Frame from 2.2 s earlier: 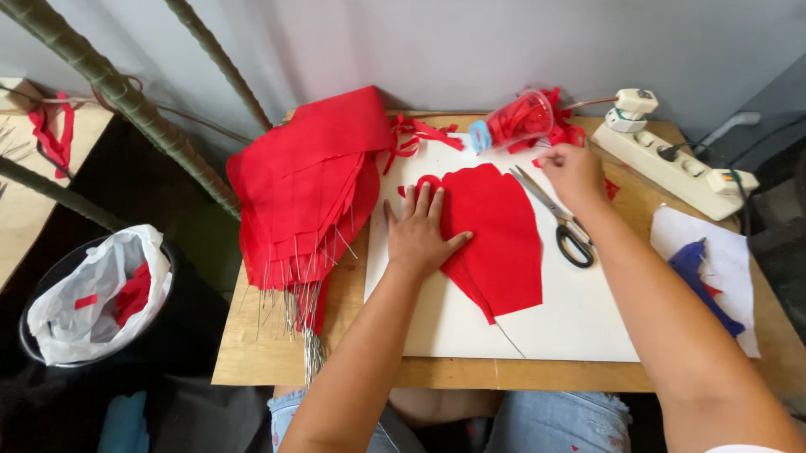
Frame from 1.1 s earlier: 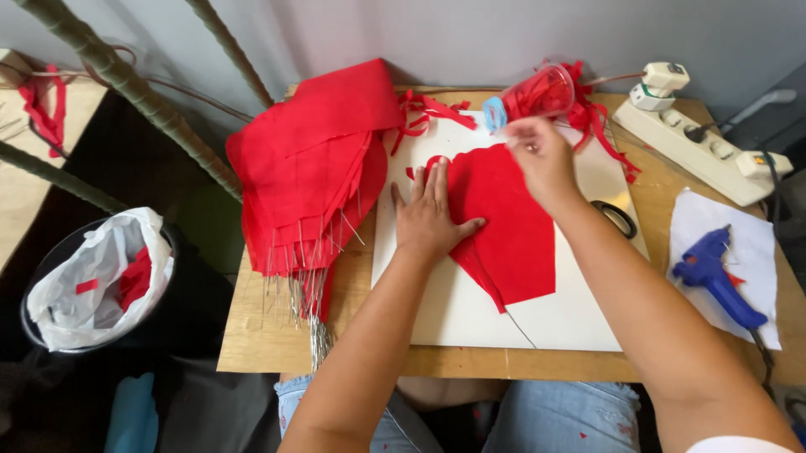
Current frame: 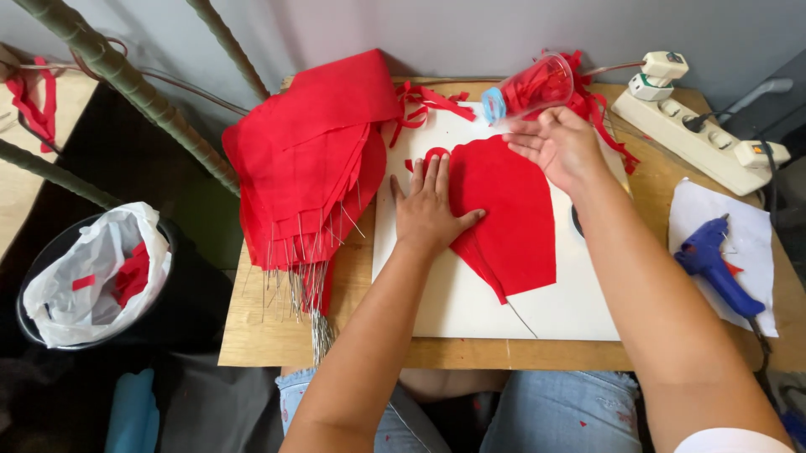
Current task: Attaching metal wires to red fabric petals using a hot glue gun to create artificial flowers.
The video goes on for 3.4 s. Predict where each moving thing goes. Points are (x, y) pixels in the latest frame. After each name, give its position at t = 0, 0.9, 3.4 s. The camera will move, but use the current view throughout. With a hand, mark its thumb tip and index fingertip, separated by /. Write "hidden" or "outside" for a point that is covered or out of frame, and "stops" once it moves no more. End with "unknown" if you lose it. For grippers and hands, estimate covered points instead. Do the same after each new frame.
left hand: (483, 211)/(446, 158) (481, 209)/(456, 166) (496, 372)/(492, 357)
right hand: (540, 116)/(545, 120) (492, 144)/(491, 147) (526, 408)/(511, 395)

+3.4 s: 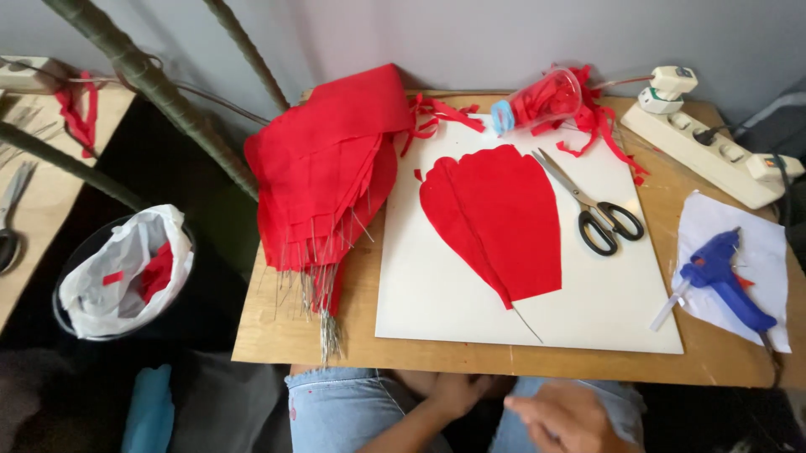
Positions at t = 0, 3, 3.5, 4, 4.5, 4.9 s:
tangle of red fabric trimmings: (437, 116) (454, 120) (469, 119) (470, 46) (434, 97) (435, 102)
right hand: (525, 413)/(509, 400) (506, 134)/(516, 144) (486, 132)/(481, 124) (479, 35)/(476, 38) (469, 132)/(455, 134) (457, 115)/(441, 107)

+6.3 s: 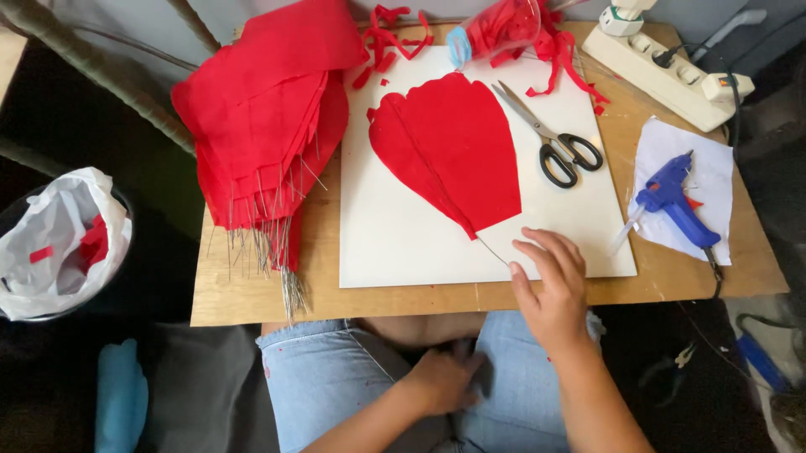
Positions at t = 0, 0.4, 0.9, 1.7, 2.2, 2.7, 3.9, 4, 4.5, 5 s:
narrow red fabric strip: (446, 199) (446, 199) (446, 199) (446, 199) (446, 199) (446, 199) (446, 199) (455, 216) (443, 176) (445, 183)
left hand: (481, 390)/(480, 362) (440, 207)/(434, 170) (440, 165)/(422, 132) (451, 177)/(434, 148) (451, 176)/(436, 143) (456, 178)/(438, 138) (442, 203)/(445, 163) (440, 199)/(445, 189) (432, 200)/(444, 189) (444, 192)/(447, 184)
right hand: (516, 260)/(517, 243) (589, 223)/(590, 209) (441, 133)/(437, 128) (379, 128)/(379, 126) (390, 114)/(395, 119) (651, 279)/(656, 285) (484, 237)/(480, 226) (473, 246)/(472, 225) (456, 163)/(458, 165) (618, 173)/(623, 163)

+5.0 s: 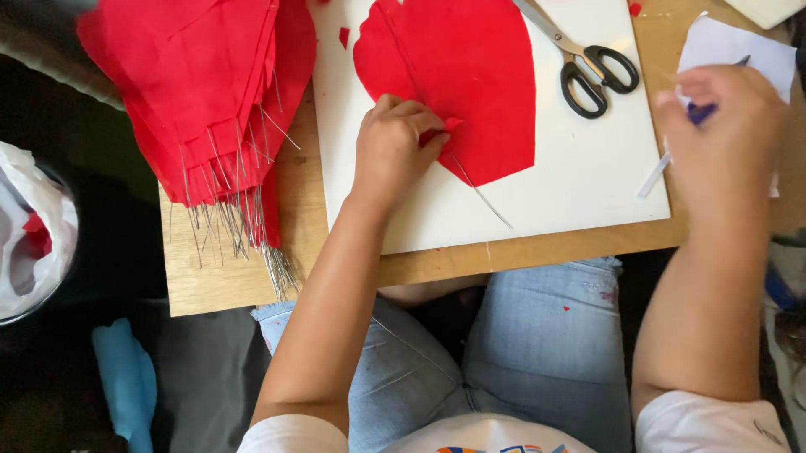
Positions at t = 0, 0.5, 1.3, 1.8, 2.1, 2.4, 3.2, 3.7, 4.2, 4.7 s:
blue hot glue gun: (700, 111) (718, 113) outside outside (635, 181) (524, 169) (513, 178) (516, 180) (520, 185) (525, 192)
white cloth sheet: (739, 53) (739, 53) (795, 126) (691, 120) stops
left hand: (442, 137)/(445, 127) (437, 138)/(445, 126) (435, 139)/(443, 127) (431, 139)/(441, 127) stops
right hand: (663, 98)/(671, 83) (716, 147)/(768, 104) (798, 125)/outside outside (617, 205)/(606, 200) (515, 186)/(533, 212) (505, 194)/(521, 204) (507, 195)/(524, 208) (513, 201)/(530, 215) (518, 208)/(535, 220)

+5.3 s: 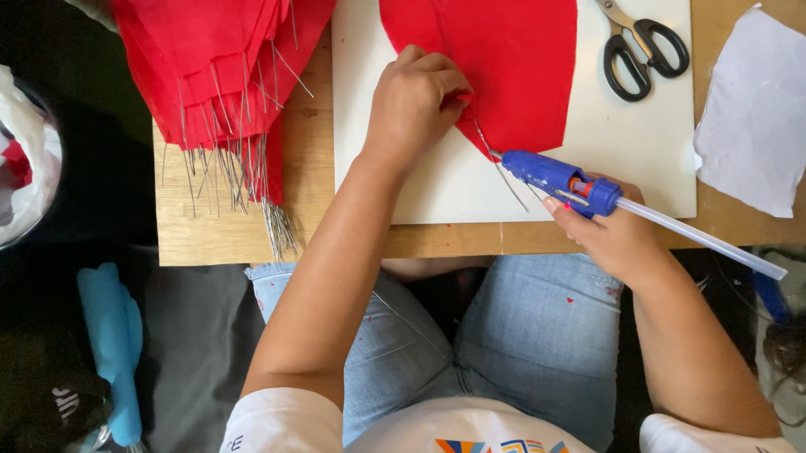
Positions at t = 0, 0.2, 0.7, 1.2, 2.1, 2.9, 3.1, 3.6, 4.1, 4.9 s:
blue hot glue gun: (563, 184) (564, 186) (568, 191) (567, 192) (789, 66) (750, 135) stops
narrow red fabric strip: (462, 97) (462, 98) (462, 99) (463, 98) (460, 99) (454, 95) (466, 101) (476, 130) stops
left hand: (457, 99)/(465, 89) (457, 98)/(465, 89) (457, 98)/(464, 91) (458, 98)/(465, 90) (458, 98)/(466, 92) (465, 100)/(465, 89) (476, 116)/(474, 90) (464, 104)/(464, 89) (467, 108)/(465, 93) (472, 109)/(454, 39)
right hand: (550, 201)/(566, 215) (551, 205)/(575, 220) (555, 209)/(574, 224) (559, 212)/(574, 220) (713, 102)/(782, 81) (470, 97)/(465, 58) (478, 90)/(480, 94) (493, 168)/(498, 169) (499, 149)/(504, 143) (504, 152)/(499, 161)

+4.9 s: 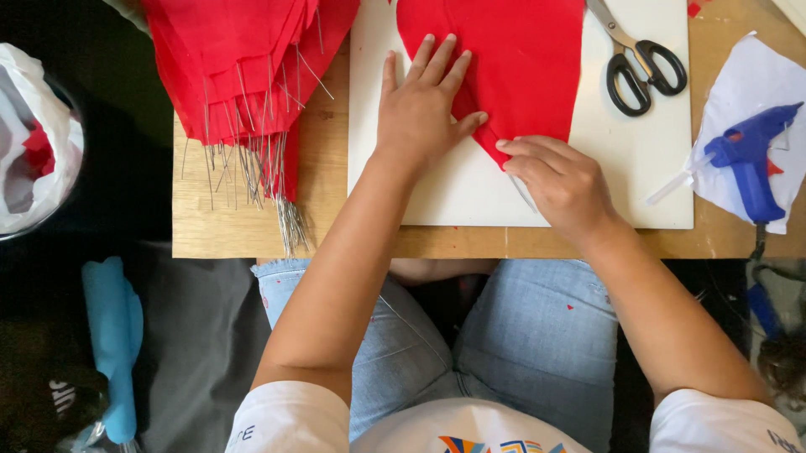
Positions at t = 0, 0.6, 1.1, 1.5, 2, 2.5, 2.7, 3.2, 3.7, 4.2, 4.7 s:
left hand: (483, 116)/(468, 51) (474, 119)/(454, 53) (446, 114)/(448, 59) (474, 161)/(462, 97) (476, 159)/(468, 99) (476, 160)/(467, 100) (476, 160)/(468, 101) (477, 160)/(467, 100) (478, 165)/(468, 99) (487, 177)/(468, 102) (486, 177)/(467, 101)
right hand: (514, 157)/(509, 165) (506, 161)/(501, 169) (500, 163)/(497, 169) (501, 163)/(501, 167) (495, 162)/(488, 153) (493, 165)/(494, 168) (495, 165)/(497, 170) (495, 166)/(488, 164) (509, 181)/(512, 187) (519, 149)/(485, 125) (512, 162)/(481, 139)

